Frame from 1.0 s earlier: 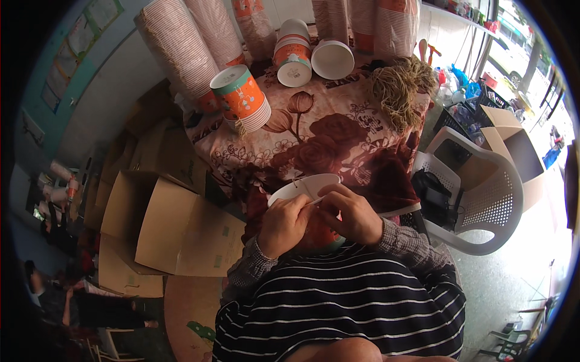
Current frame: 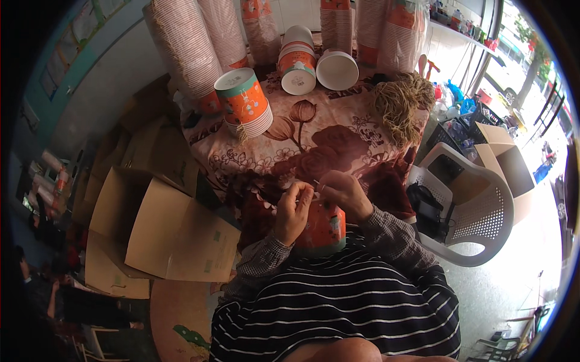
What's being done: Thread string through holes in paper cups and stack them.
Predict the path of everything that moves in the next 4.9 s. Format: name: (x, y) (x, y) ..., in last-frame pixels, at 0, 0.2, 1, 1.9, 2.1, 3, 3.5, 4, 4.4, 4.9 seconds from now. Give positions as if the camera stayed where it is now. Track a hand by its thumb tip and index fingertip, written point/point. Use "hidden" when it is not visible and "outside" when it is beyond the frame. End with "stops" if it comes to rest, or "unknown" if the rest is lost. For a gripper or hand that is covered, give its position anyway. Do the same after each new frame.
left hand: (312, 189)/(310, 188) (320, 193)/(315, 186) (311, 192)/(315, 189) (309, 190)/(311, 189) (310, 193)/(313, 189) (308, 182)/(315, 183) (320, 188)/(324, 187) (315, 185)/(316, 185) stops
right hand: (322, 190)/(321, 188) (321, 185)/(320, 186) (330, 176)/(324, 174) (322, 188)/(320, 185) (324, 183)/(321, 181) (325, 188)/(325, 187) (328, 181)/(324, 180) (325, 187)/(325, 185) stops

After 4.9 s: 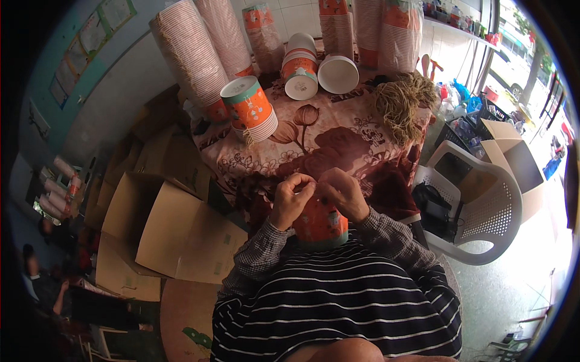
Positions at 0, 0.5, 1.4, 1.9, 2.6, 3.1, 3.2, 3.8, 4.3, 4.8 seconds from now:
orange and teal paper cup: (320, 219) (322, 219) (323, 219) (323, 218) (324, 217) (321, 219) (319, 219) (326, 215) (320, 212) (312, 209)
piece of twine: (317, 184) (319, 183) (321, 191) (317, 189) (321, 190) (321, 187) (320, 188) (331, 202) (313, 208) (316, 210)
left hand: (312, 182)/(314, 180) (313, 181)/(319, 183) (314, 193)/(316, 191) (306, 188)/(311, 187) (317, 188)/(315, 188) (322, 187)/(319, 185) (321, 190)/(317, 188) (309, 200)/(307, 196) (306, 206)/(305, 201) (310, 210)/(309, 204)
right hand: (323, 184)/(323, 181) (324, 187)/(324, 181) (332, 179)/(331, 180) (328, 176)/(327, 175) (329, 173)/(330, 174) (327, 182)/(328, 173) (327, 181)/(328, 173) (352, 201)/(352, 198) (325, 217)/(323, 214) (328, 212)/(325, 210)

